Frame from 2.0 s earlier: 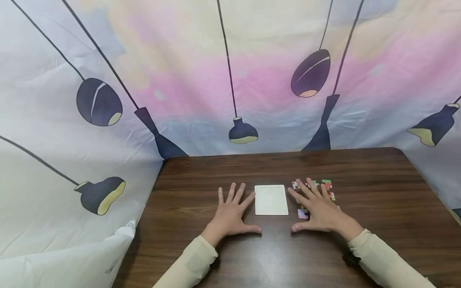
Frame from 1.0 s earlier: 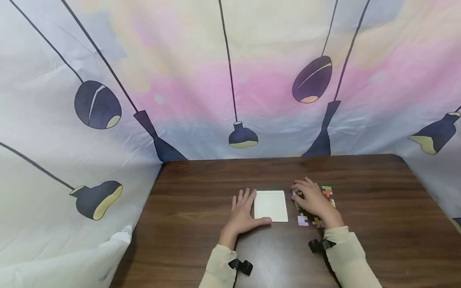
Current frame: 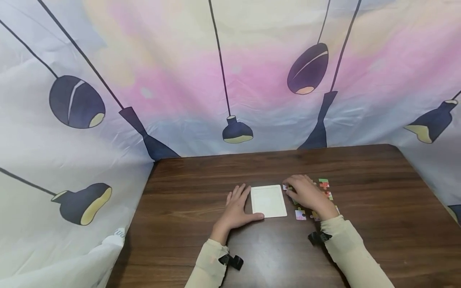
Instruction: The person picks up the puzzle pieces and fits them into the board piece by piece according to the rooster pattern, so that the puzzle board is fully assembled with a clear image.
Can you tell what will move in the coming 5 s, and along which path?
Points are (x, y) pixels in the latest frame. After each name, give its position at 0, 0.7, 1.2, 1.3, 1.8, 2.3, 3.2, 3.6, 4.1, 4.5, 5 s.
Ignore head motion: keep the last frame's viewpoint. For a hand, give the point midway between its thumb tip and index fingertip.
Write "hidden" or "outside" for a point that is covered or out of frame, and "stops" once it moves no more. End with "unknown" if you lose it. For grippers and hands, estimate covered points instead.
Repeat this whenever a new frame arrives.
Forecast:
pink and lilac corner puzzle piece: (287, 188) (265, 192) (260, 194) stops
right hand: (279, 188) (258, 195) (253, 198) (252, 198) (249, 199) (257, 191) (312, 182) (309, 183) (306, 186) stops

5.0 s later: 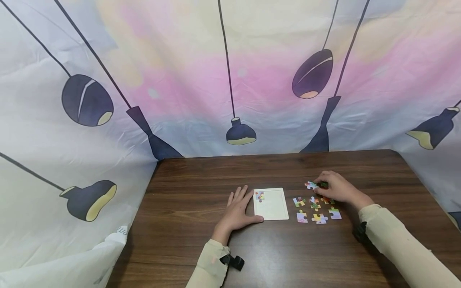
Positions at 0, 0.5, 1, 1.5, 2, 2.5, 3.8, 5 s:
light blue edge puzzle piece: (311, 186) (309, 184) (300, 184) (288, 186) (273, 192) (269, 194) stops
right hand: (309, 188) (307, 186) (298, 185) (285, 188) (270, 193) (266, 195) (262, 200) (319, 174)

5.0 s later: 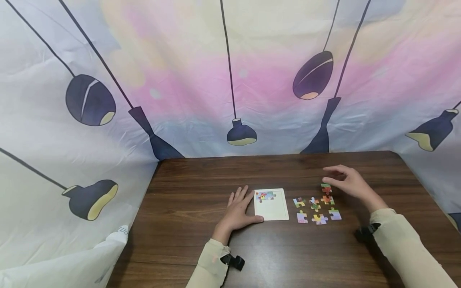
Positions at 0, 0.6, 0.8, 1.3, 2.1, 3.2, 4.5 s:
green and red corner puzzle piece: (326, 188) (326, 188) (326, 188) (326, 188) (326, 188) (329, 189) (292, 190)
right hand: (319, 174) (329, 183) (328, 185) (325, 188) (323, 189) (327, 190) (289, 192)

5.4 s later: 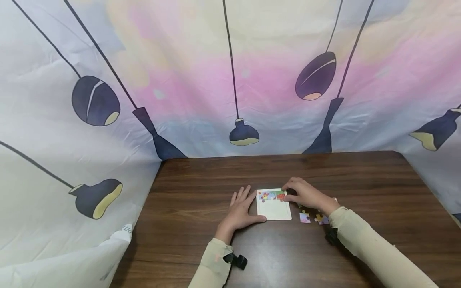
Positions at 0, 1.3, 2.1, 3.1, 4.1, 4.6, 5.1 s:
blue, yellow and green edge puzzle piece: (301, 202) (301, 202) (301, 202) (291, 199) (271, 203) (267, 204) (265, 204)
right hand: (276, 196) (291, 195) (299, 204) (288, 201) (267, 203) (262, 206) (260, 205)

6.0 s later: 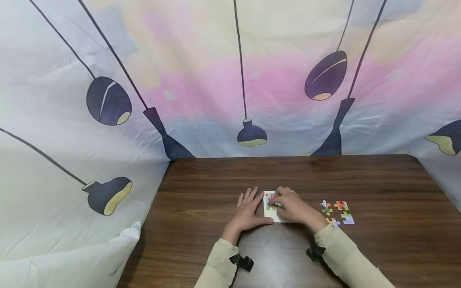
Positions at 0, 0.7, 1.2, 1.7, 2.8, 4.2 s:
right hand: (268, 207) (268, 208) (268, 209) (265, 208) (270, 208) (325, 208)

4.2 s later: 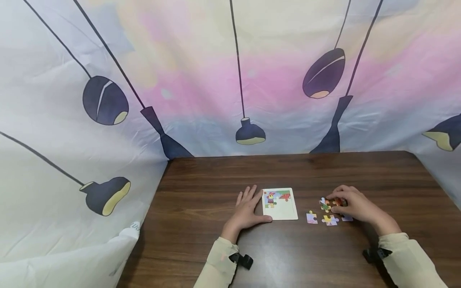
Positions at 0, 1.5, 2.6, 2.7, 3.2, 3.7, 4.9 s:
green multicolored four-tab puzzle piece: (326, 205) (327, 205) (302, 199) (300, 199) (288, 202) (280, 204) (278, 204)
right hand: (324, 206) (324, 208) (300, 201) (298, 201) (285, 203) (277, 206) (272, 207)

